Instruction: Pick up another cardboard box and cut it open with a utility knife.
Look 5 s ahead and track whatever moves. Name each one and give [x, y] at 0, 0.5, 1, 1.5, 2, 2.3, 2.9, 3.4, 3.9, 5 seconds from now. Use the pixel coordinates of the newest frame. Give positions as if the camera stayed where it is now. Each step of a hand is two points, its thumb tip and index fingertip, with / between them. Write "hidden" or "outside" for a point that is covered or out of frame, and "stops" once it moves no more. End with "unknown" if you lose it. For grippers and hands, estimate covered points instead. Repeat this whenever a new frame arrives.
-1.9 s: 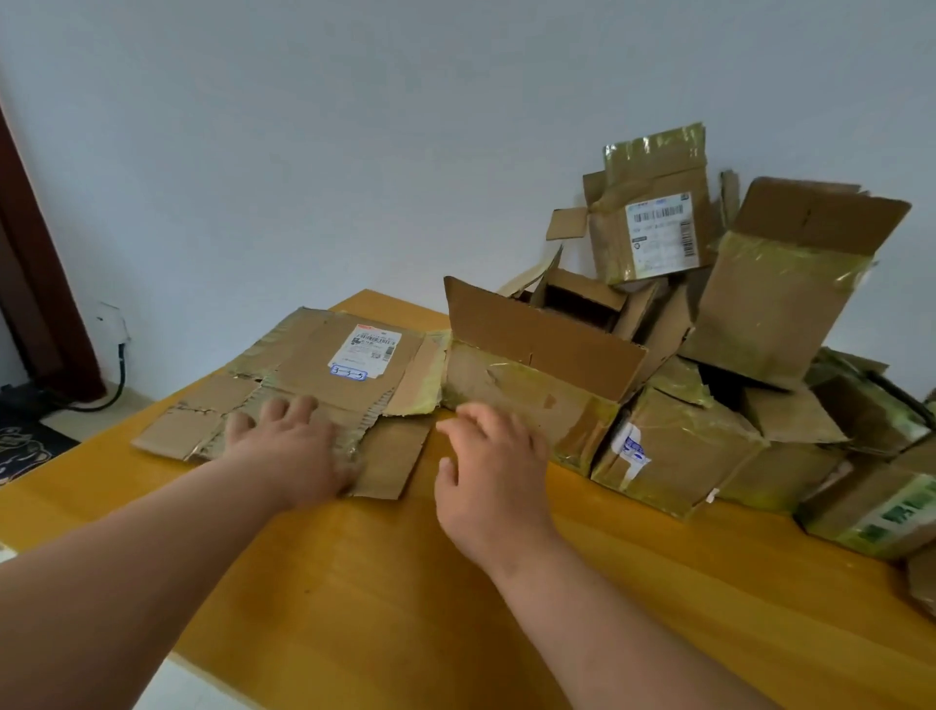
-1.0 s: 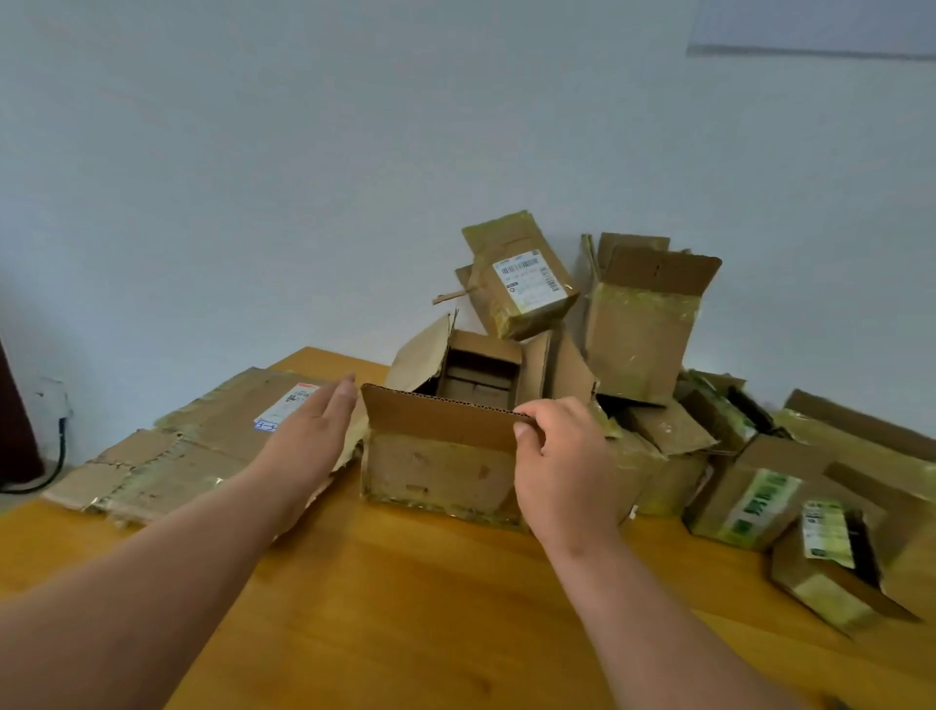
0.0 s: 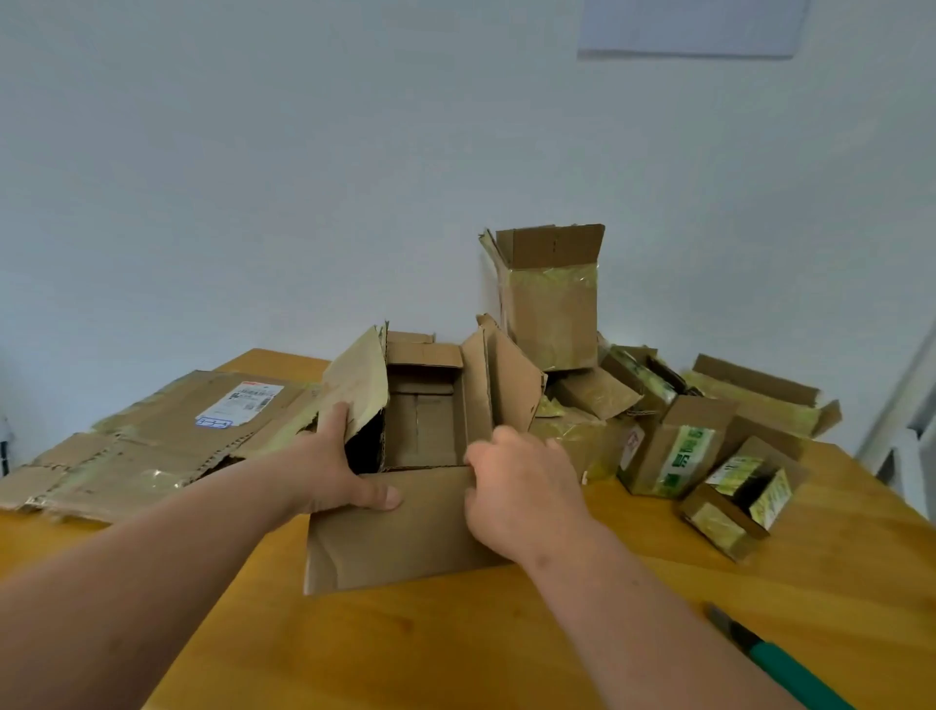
large taped cardboard box with black printed characters: [409, 490] [408, 501] [406, 496] [421, 474] [426, 482] [427, 463] [434, 455] [422, 462] [433, 493] [501, 612]
smaller open cardboard box with a white label and yellow tape patch: [424, 403] [434, 406] [431, 399] [450, 341] [557, 272] [682, 331] [686, 334] [684, 348] stops
left hand: [405, 499]/[348, 400] [405, 513]/[407, 380] [405, 503]/[368, 367] [357, 438]/[342, 416] [329, 419]/[332, 465] [312, 407]/[329, 423] [336, 359]/[333, 388] [314, 454]/[340, 424] [391, 526]/[321, 425] [362, 438]/[386, 496]
right hand: [463, 478]/[459, 458] [458, 459]/[461, 443] [463, 460]/[457, 463] [512, 347]/[520, 307] [636, 347]/[659, 293] [753, 398]/[779, 351] [639, 386]/[704, 335] [580, 494]/[561, 447] [444, 561]/[489, 475] [779, 560]/[742, 527]

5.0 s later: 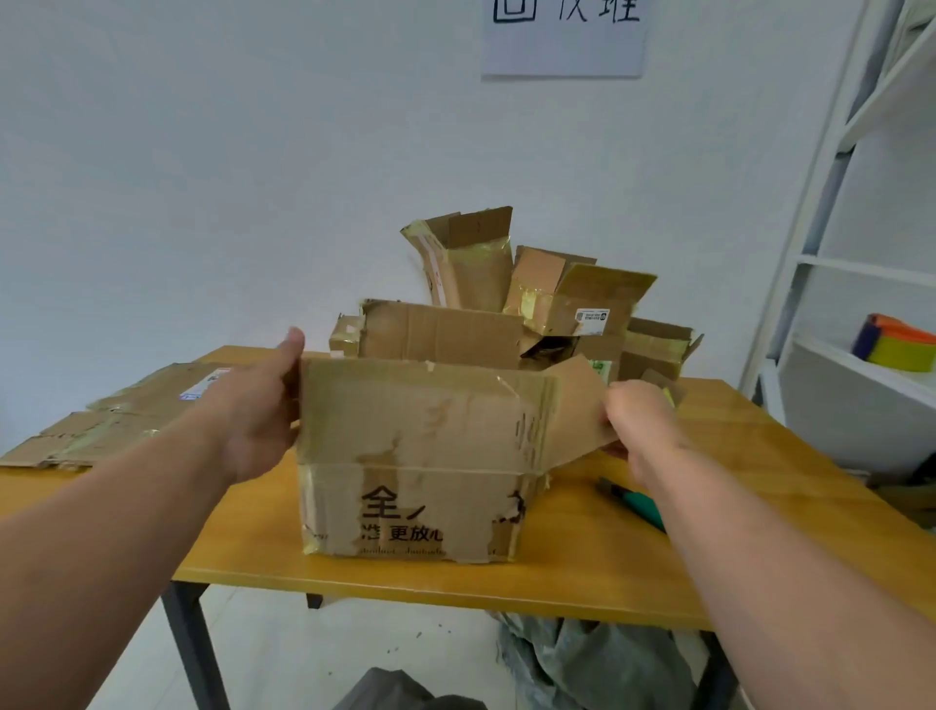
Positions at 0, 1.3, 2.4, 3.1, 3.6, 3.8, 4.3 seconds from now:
large taped cardboard box with black printed characters: [421, 439] [435, 459] [442, 460] [428, 445] [419, 443] [424, 444] [398, 350]
left hand: [321, 338]/[341, 378] [395, 480]/[385, 406] [412, 472]/[426, 433] [303, 347]/[318, 329] [284, 398]/[309, 412] [291, 400]/[337, 433] [273, 320]/[317, 353]
right hand: [614, 411]/[598, 401] [488, 439]/[504, 425] [514, 474]/[511, 448] [497, 449]/[507, 434] [599, 497]/[638, 463] [488, 532]/[500, 481] [490, 387]/[498, 353]

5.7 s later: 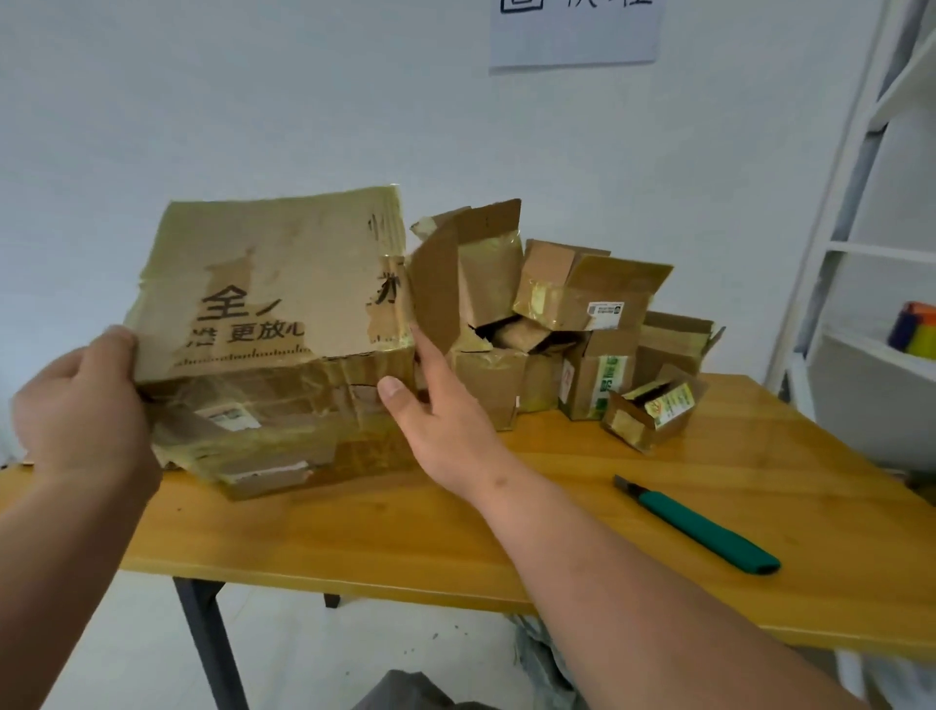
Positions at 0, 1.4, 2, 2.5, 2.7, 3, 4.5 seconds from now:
large taped cardboard box with black printed characters: [278, 351] [381, 419] [389, 414] stops
green utility knife: [698, 526] [724, 532] [552, 415] [547, 397] [543, 385] [545, 380] [533, 430]
left hand: [139, 336]/[155, 377] [442, 352]/[434, 333] [447, 352]/[435, 336] [456, 352]/[457, 326] stops
right hand: [381, 373]/[411, 315] [648, 503]/[656, 496] [511, 424]/[514, 393] [505, 402]/[500, 380] [514, 394]/[504, 376] [517, 391]/[502, 388] [514, 443]/[502, 445]

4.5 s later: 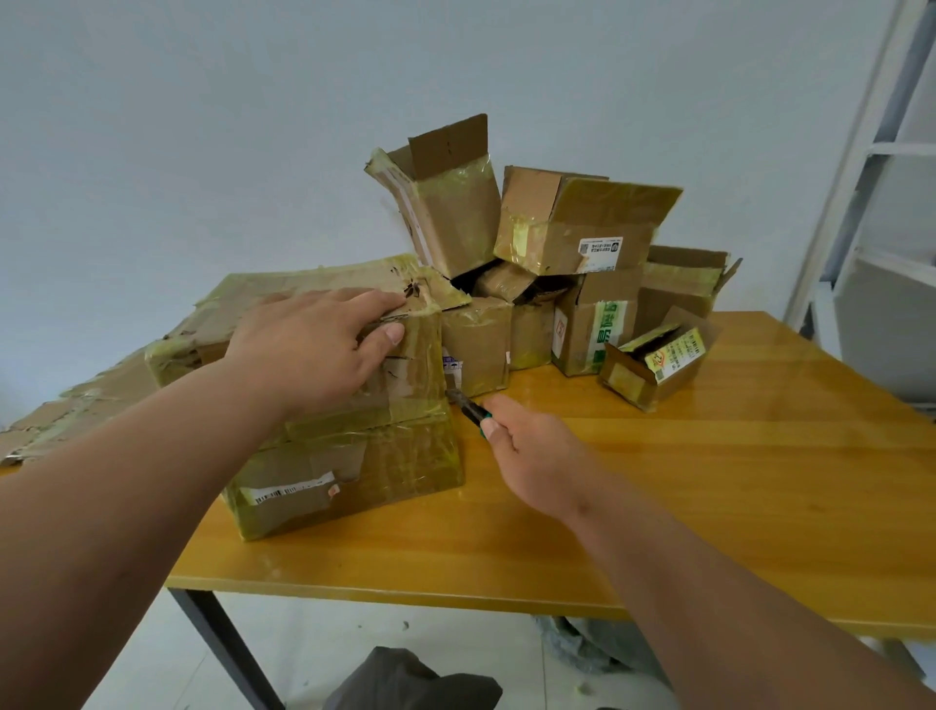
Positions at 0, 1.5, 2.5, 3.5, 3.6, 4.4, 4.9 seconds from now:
large taped cardboard box with black printed characters: [329, 398] [323, 404] [295, 390] stops
green utility knife: [483, 419] [501, 441] [448, 424] [448, 441] [447, 441] [455, 448] [458, 458]
left hand: [400, 315]/[405, 287] [397, 317]/[400, 285] [359, 304]/[360, 283] [364, 308]/[360, 287] stops
right hand: [486, 417]/[474, 418] [498, 436]/[499, 451] [445, 420]/[444, 432] [453, 439]/[462, 464] [454, 440]/[460, 463] [452, 449]/[462, 467] [451, 468]/[460, 471]

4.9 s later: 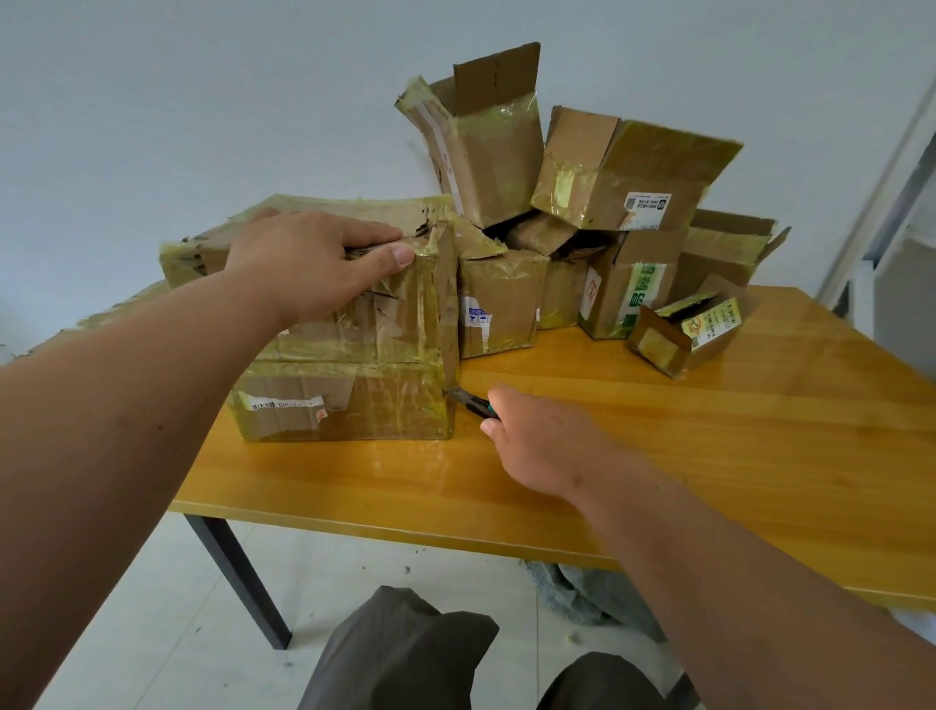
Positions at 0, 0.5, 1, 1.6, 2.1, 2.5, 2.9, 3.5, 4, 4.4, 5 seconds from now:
large taped cardboard box with black printed characters: [329, 328] [331, 328] [327, 328] [329, 328] [328, 328] [328, 327] [329, 326] [313, 328] [343, 342] [363, 348] [377, 342]
green utility knife: [488, 410] [499, 424] [490, 401] [488, 403] [488, 403] [480, 421] [478, 425] [503, 435] [512, 465] [502, 427] [455, 419]
left hand: [411, 240]/[402, 220] [411, 238]/[399, 224] [409, 240]/[399, 224] [407, 239]/[399, 222] [407, 241]/[401, 221] [408, 239]/[403, 221] [410, 241]/[402, 221] [342, 261]/[342, 226] [387, 263]/[353, 230] [360, 261]/[375, 245] [384, 245]/[388, 233]
right hand: [481, 419]/[489, 423] [491, 425]/[504, 434] [478, 405]/[490, 415] [482, 409]/[493, 419] [481, 407]/[490, 416] [480, 425]/[488, 431] [479, 431]/[485, 435] [501, 437]/[506, 449] [489, 401]/[481, 397] [499, 372]/[491, 369] [460, 370]/[465, 356]

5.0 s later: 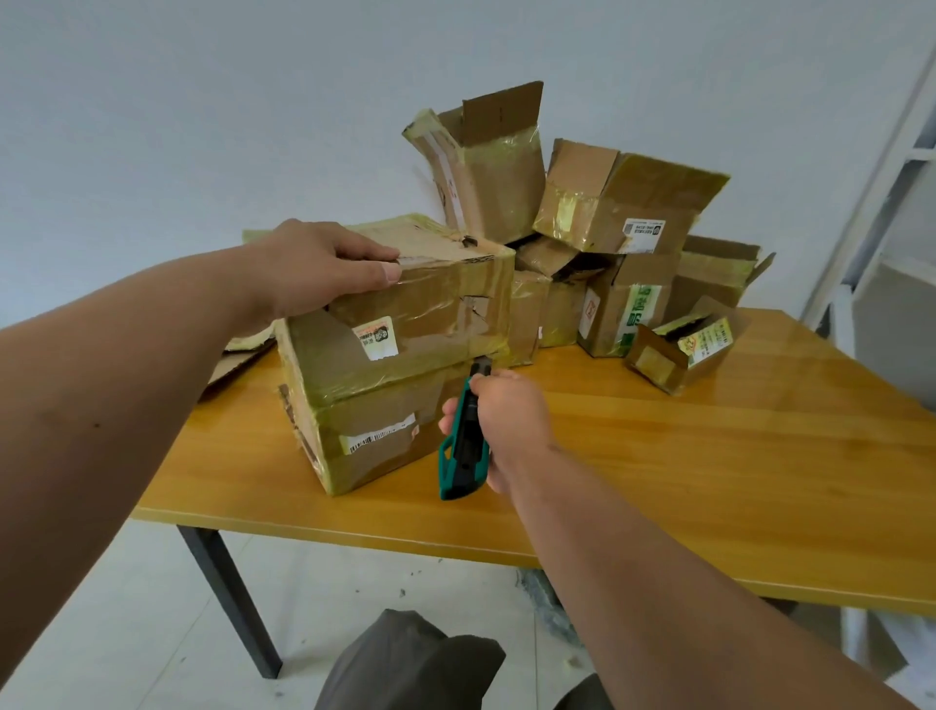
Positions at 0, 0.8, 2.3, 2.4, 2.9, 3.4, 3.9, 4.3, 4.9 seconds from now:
large taped cardboard box with black printed characters: [395, 356] [380, 354] [375, 355] [368, 354] [299, 347] [341, 339] [352, 342] [362, 341] [362, 341]
green utility knife: [467, 432] [431, 481] [446, 494] [442, 490] [423, 445] [459, 351] [467, 343] [478, 342] [491, 394]
left hand: [406, 264]/[408, 252] [365, 284]/[372, 269] [317, 339]/[367, 272] [329, 343]/[357, 271] [367, 306]/[357, 254] [429, 273]/[420, 241] [447, 274]/[438, 243] [455, 270]/[443, 241] [454, 270]/[442, 243]
right hand: [473, 384]/[475, 371] [408, 408]/[399, 393] [421, 422]/[413, 402] [420, 418]/[410, 397] [402, 379]/[397, 345] [456, 353]/[458, 306] [467, 348]/[474, 297] [479, 346]/[495, 296] [484, 379]/[484, 343]

